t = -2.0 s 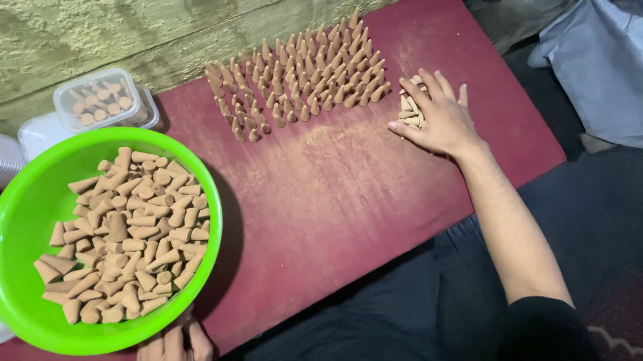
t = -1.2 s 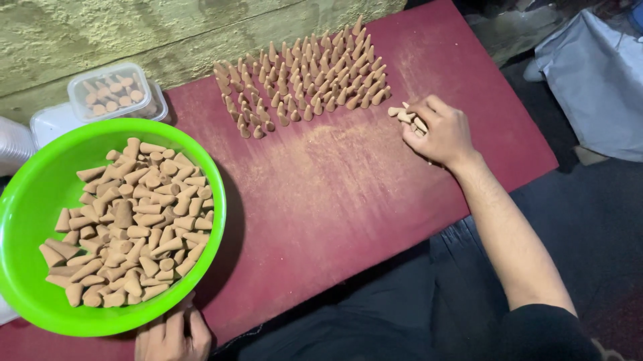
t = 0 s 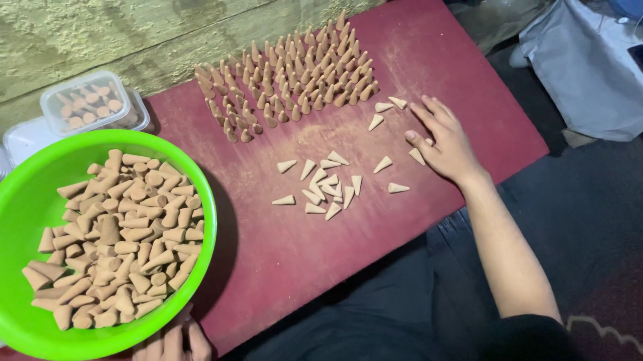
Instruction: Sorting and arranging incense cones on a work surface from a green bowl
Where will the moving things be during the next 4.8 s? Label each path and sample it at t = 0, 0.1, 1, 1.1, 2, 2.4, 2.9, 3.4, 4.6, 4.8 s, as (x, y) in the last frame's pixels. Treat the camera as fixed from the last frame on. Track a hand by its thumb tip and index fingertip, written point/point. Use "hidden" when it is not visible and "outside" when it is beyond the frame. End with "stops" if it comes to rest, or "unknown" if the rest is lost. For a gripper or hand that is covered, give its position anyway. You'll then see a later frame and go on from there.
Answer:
bunch of pale incense cones: (325, 187) (325, 187) (325, 187) (325, 187) (323, 184) (300, 197) (316, 191) (323, 191) stops
left hand: (185, 319)/(190, 321) (181, 314)/(187, 303) (304, 262)/(304, 244) (308, 236)/(312, 216) (310, 214)/(302, 178) (304, 207)/(293, 170) (313, 215)/(303, 180) (314, 220)/(308, 190) (307, 216)/(308, 197) (307, 214)/(307, 199)
right hand: (408, 134)/(411, 104) (397, 139)/(398, 111) (415, 140)/(414, 120) (411, 151)/(404, 136) (357, 159)/(356, 125) (306, 189)/(288, 170) (329, 188)/(322, 164) (351, 184)/(340, 163) (377, 116)/(383, 95) (377, 102)/(391, 83)

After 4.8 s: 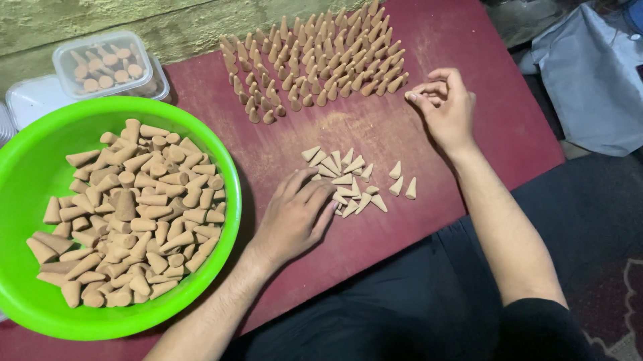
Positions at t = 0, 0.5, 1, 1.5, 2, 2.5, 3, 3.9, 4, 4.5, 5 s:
tan incense cone: (368, 171) (368, 171) (366, 175) (399, 109) (397, 97) (407, 100) (404, 103) (261, 129) stops
left hand: (334, 204)/(336, 188) (335, 204)/(335, 191) (335, 205)/(338, 189) (335, 205)/(337, 191) (335, 204)/(334, 192) (335, 204)/(337, 192) (335, 205)/(335, 193) (337, 205)/(334, 197) (337, 205)/(334, 197) (331, 202)/(326, 197) (281, 178)/(278, 177)
right hand: (409, 95)/(428, 76) (404, 102)/(425, 69) (373, 174)/(366, 169) (407, 116)/(403, 108) (396, 100)/(395, 92) (418, 115)/(420, 107) (412, 113)/(412, 106) (272, 129)/(273, 130) (269, 128)/(270, 129) (306, 145)/(301, 140) (317, 163)/(315, 153)

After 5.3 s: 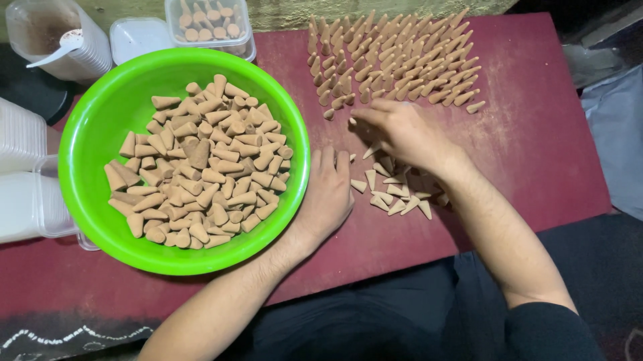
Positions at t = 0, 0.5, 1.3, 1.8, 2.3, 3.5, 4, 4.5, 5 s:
tan incense cone: (354, 121) (341, 111) stops
tan incense cone: hidden hidden (361, 148) (357, 111) stops
tan incense cone: hidden hidden hidden (361, 185) (366, 181) (366, 102) (365, 103) (374, 107) (370, 107)
tan incense cone: hidden hidden hidden (372, 151) (373, 151) (415, 102) (406, 110) (396, 110) (383, 108)
left hand: (341, 181)/(343, 167) (344, 186)/(345, 166) (374, 161)/(359, 146) (353, 188)/(358, 171) (358, 186)/(358, 179) (367, 115)/(373, 106) (367, 112)/(373, 104) (377, 124)/(387, 110) (371, 176)/(384, 172)
right hand: (368, 136)/(356, 125) (351, 116)/(341, 110) (367, 150)/(365, 136) (359, 114)/(358, 106) (379, 150)/(374, 138) (421, 102)/(422, 96) (413, 110)/(411, 103) (403, 110)/(401, 102) (395, 110)/(392, 104)

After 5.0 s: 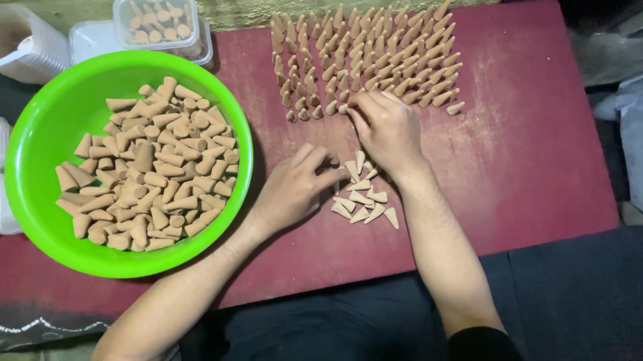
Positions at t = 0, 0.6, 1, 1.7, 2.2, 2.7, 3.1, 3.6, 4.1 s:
tan incense cone: hidden (355, 154) (364, 155) (366, 108) (356, 108) stops
tan incense cone: hidden hidden hidden (369, 166) (369, 166) (369, 166) (369, 168) (378, 127) (371, 107)
left hand: (326, 181)/(337, 177) (328, 174)/(331, 174) (330, 177)/(329, 171) (326, 171)/(323, 169) stops
right hand: (354, 111)/(349, 105) (352, 164)/(343, 145) (359, 174)/(352, 152) (368, 108)/(366, 98) (358, 106)/(359, 96) (387, 95)/(390, 87) (368, 166)/(377, 151) (384, 131)/(377, 115) (380, 114)/(377, 99)

